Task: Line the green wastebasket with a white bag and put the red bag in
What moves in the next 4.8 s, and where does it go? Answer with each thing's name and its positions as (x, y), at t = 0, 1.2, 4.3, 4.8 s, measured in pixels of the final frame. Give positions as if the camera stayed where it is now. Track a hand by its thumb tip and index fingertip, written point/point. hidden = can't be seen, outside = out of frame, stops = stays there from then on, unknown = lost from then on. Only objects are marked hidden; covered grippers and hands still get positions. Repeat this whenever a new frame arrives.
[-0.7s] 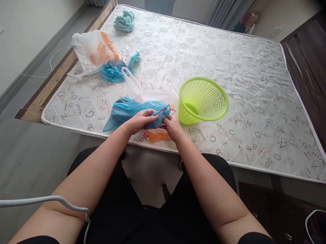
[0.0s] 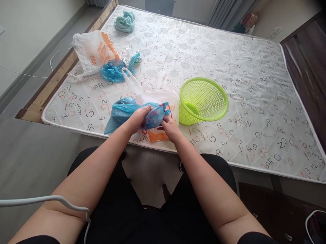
blue plastic bag: (131, 112) (130, 114) (168, 142) (155, 137)
left hand: (154, 105)/(156, 112) (154, 108)/(153, 108) (150, 109)/(139, 89) (123, 102)/(123, 103)

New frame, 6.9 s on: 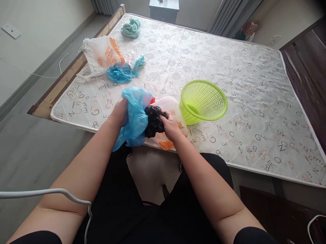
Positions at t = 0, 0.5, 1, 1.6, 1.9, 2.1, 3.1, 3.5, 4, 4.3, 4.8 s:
blue plastic bag: (134, 118) (132, 127) (105, 109) (109, 110) stops
black plastic bag: (154, 120) (149, 110) (120, 99) stops
left hand: (132, 93)/(137, 96) (140, 111)/(143, 100) (132, 119)/(130, 115) (141, 106)/(141, 104) (168, 126)/(168, 124) (169, 123)/(169, 123) (164, 119)/(160, 125) (158, 116)/(154, 122) (160, 117)/(156, 124) stops
right hand: (159, 114)/(159, 114) (166, 108)/(158, 108) (159, 113)/(156, 115) (154, 120)/(152, 121) (157, 129)/(151, 129) (158, 128)/(153, 127) (155, 126)/(153, 130) (155, 125)/(151, 128) (155, 126)/(152, 129) stops

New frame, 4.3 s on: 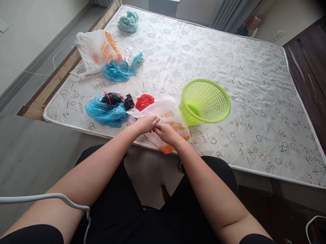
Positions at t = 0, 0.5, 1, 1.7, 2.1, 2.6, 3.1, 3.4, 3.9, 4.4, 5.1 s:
white plastic bag with orange print: (165, 117) (165, 117) (165, 117) (165, 117) (165, 117) (165, 120) (165, 120) (165, 120) (163, 120) (165, 132) (165, 133)
left hand: (160, 119)/(156, 126) (160, 120)/(156, 126) (159, 121)/(155, 127) (155, 117)/(152, 123) (155, 118)/(152, 124) (156, 121)/(153, 126) (155, 119)/(152, 125) (154, 119)/(152, 125) (150, 111)/(146, 103) (159, 132)/(156, 133) (143, 115)/(143, 109)
right hand: (155, 128)/(152, 132) (154, 129)/(151, 133) (154, 130)/(152, 133) (157, 126)/(153, 128) (156, 127)/(154, 130) (152, 132)/(149, 135) (153, 129)/(151, 132) (155, 128)/(152, 131) (159, 124)/(156, 125) (162, 128)/(157, 123) (160, 124)/(156, 119)

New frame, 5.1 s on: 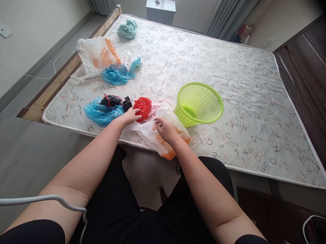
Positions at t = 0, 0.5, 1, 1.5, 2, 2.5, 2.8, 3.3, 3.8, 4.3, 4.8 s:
red plastic bag: (143, 108) (143, 109) (141, 108) (145, 110) (145, 111) (146, 111) (147, 113) (147, 111) (152, 80) (187, 92) (167, 81)
left hand: (141, 116)/(140, 111) (139, 116)/(140, 117) (136, 110)/(138, 109) (141, 109)/(141, 110) (142, 109)/(142, 110) (143, 111)/(143, 112) (146, 115)/(146, 116) (146, 113)/(144, 113) (142, 90)/(142, 90) (180, 99)/(183, 95) (160, 95)/(161, 90)
right hand: (157, 125)/(152, 120) (155, 126)/(152, 122) (155, 127)/(151, 124) (150, 132)/(147, 130) (151, 130)/(148, 128) (151, 131)/(147, 129) (150, 133)/(146, 132) (151, 130)/(148, 130) (152, 128)/(150, 127) (154, 127)/(152, 129) (154, 126)/(151, 125)

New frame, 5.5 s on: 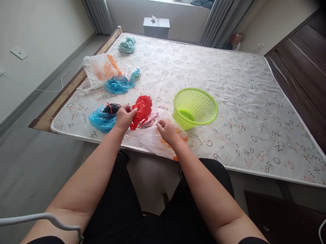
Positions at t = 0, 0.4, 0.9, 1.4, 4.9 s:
white plastic bag with orange print: (157, 139) (158, 140) (236, 54) (226, 92) (179, 113)
green mesh wastebasket: (195, 108) (195, 108) (195, 108) (195, 108) (169, 128)
left hand: (136, 109)/(130, 112) (134, 117)/(133, 117) (141, 117)/(140, 119) (149, 120)/(149, 121) (157, 122)/(156, 112)
right hand: (157, 124)/(157, 128) (159, 123)/(166, 128) (278, 87)/(261, 88) (242, 104)/(242, 103) (184, 120)/(199, 101)

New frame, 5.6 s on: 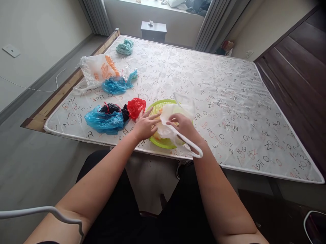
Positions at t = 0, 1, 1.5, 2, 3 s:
white plastic bag with orange print: (174, 122) (164, 123) (162, 121) (169, 123) (166, 129)
green mesh wastebasket: (167, 125) (170, 121) (171, 117) (172, 117) (166, 125)
right hand: (167, 122)/(168, 119) (152, 142)/(148, 124) (157, 138)/(159, 128) (165, 141)/(163, 124) (185, 116)/(183, 119)

